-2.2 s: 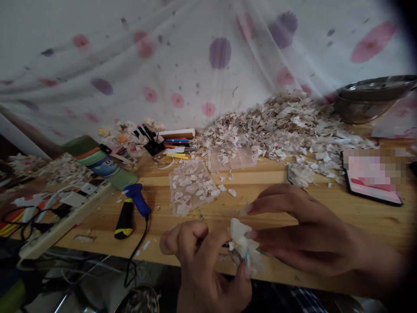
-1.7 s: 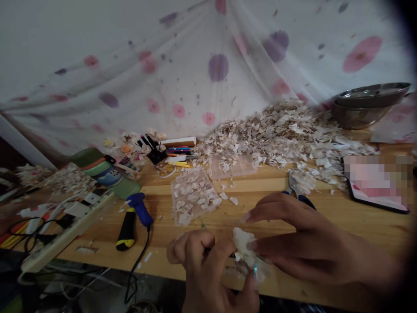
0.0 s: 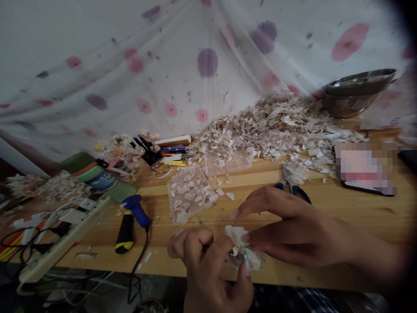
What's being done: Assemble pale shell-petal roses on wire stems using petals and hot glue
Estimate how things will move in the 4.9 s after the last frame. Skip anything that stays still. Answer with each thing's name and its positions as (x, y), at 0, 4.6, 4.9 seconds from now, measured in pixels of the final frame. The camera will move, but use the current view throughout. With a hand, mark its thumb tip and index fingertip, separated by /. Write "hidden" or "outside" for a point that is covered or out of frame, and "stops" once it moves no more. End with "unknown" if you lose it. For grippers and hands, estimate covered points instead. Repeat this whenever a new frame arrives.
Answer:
pale shell-petal rose on wire stem: (242, 249) (248, 261) (248, 266)
right hand: (259, 247)/(250, 246) (255, 269)/(234, 241) (266, 209)/(247, 207)

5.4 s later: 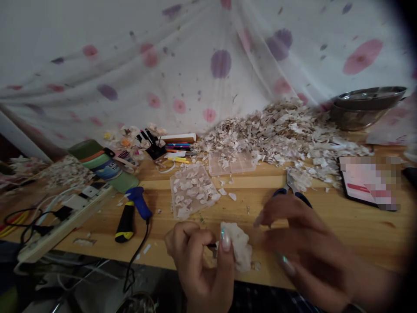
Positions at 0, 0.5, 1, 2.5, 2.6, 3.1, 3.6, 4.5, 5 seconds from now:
pale shell-petal rose on wire stem: (237, 246) (234, 237) (234, 237) (217, 288) (224, 285) (251, 268) (249, 255) (243, 230) (241, 231)
left hand: (219, 235)/(219, 248) (218, 238)/(219, 238) (212, 240)/(219, 242) (215, 236)/(211, 262) unknown
right hand: (277, 256)/(259, 247) (266, 266)/(254, 259) (272, 245)/(252, 241) (294, 262)/(275, 244) (284, 240)/(272, 235) (268, 286)/(235, 239) (258, 252)/(237, 225) (261, 240)/(269, 251) (260, 234)/(265, 246)

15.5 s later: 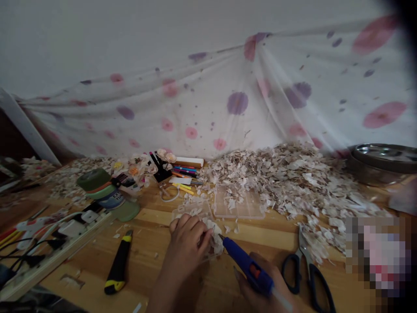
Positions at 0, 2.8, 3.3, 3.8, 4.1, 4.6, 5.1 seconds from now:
pale shell-petal rose on wire stem: (214, 238) hidden (150, 226) (157, 224) (160, 223) (185, 206) (187, 216)
blue hot glue gun: (248, 266) (131, 236) stops
right hand: (241, 271)/(244, 278) outside unknown

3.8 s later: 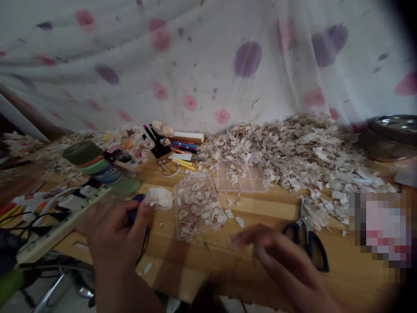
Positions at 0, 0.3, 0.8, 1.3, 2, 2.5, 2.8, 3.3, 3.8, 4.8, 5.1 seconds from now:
pale shell-petal rose on wire stem: (160, 198) (163, 198) (189, 180) (191, 191) (144, 213) (142, 220) (145, 215) (152, 213) (154, 212) stops
left hand: (148, 199)/(142, 209) (153, 198)/(147, 206) (176, 175)/(169, 185) (180, 187)/(174, 197) (127, 217)/(122, 228) (128, 222)/(122, 234) (133, 218)/(128, 230) (139, 215)/(136, 225) (141, 214)/(137, 225) (143, 214)/(140, 225) (144, 213)/(141, 224)
right hand: (255, 251)/(248, 247) (230, 245)/(231, 249) (245, 222)/(238, 220) (252, 206)/(242, 206) (216, 205)/(215, 211) (202, 212)/(201, 214) (205, 202)/(202, 204) (203, 209)/(196, 209) (209, 207)/(199, 208) (208, 190)/(205, 195) (204, 191)/(200, 194)

